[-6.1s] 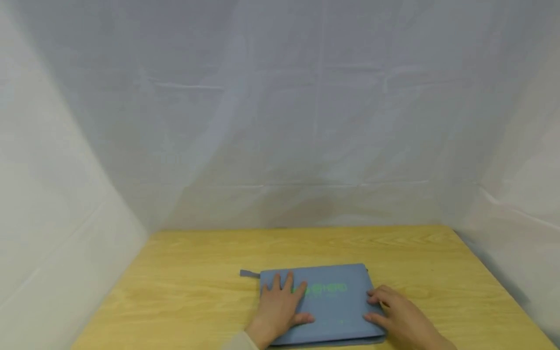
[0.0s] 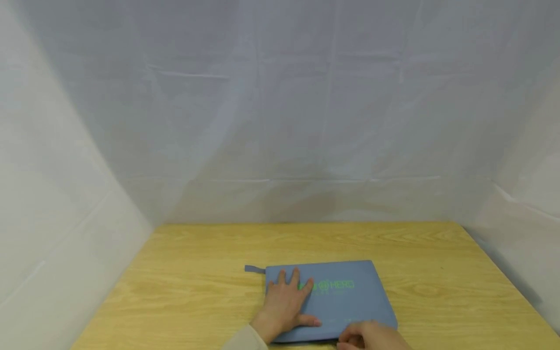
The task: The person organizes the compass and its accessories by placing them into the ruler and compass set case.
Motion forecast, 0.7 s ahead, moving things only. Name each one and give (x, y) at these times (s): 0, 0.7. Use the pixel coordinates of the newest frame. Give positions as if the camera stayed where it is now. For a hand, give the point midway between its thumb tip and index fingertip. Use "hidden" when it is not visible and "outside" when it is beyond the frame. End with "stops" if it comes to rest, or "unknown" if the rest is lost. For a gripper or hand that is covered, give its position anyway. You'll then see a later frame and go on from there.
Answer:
right hand: (330, 341) (333, 283)

